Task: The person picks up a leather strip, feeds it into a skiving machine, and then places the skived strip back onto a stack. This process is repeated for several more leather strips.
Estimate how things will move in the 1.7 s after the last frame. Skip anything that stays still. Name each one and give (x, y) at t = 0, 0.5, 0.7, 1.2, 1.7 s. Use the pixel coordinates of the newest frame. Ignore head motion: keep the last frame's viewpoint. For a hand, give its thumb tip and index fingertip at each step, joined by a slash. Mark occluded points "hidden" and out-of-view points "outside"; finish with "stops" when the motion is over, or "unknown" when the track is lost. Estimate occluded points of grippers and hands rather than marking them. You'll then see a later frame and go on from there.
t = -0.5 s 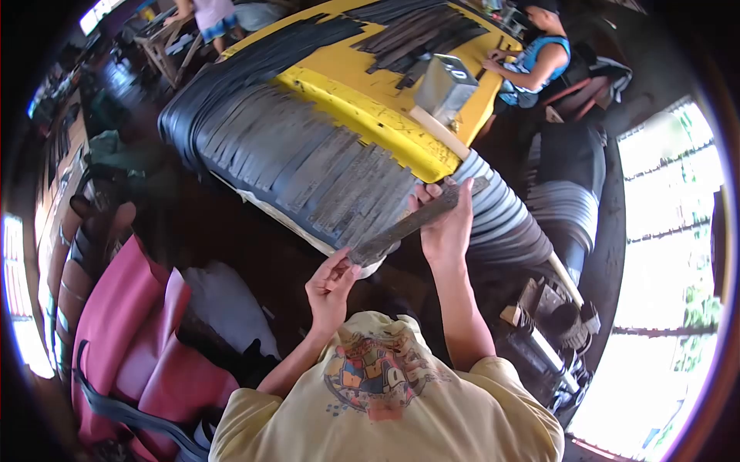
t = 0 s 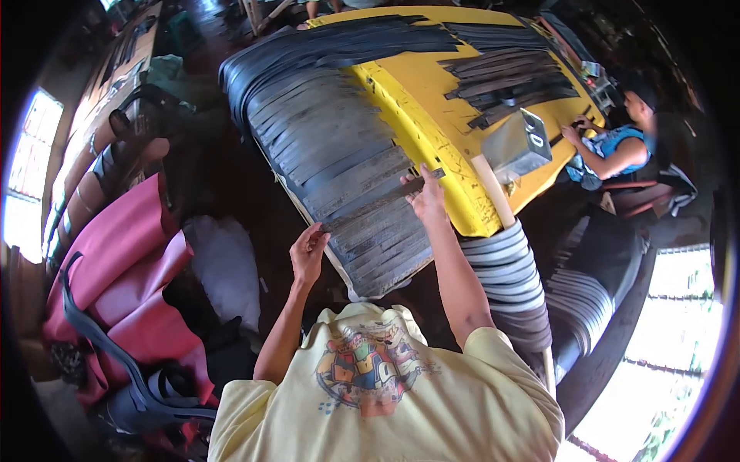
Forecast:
left hand: (327, 237)/(321, 224) (327, 229)/(318, 220) (327, 229)/(316, 220) (324, 234)/(311, 222) (312, 227)/(297, 212)
right hand: (425, 163)/(420, 167) (419, 152)/(418, 158) (418, 151)/(418, 160) (413, 156)/(416, 161) (417, 150)/(419, 143)

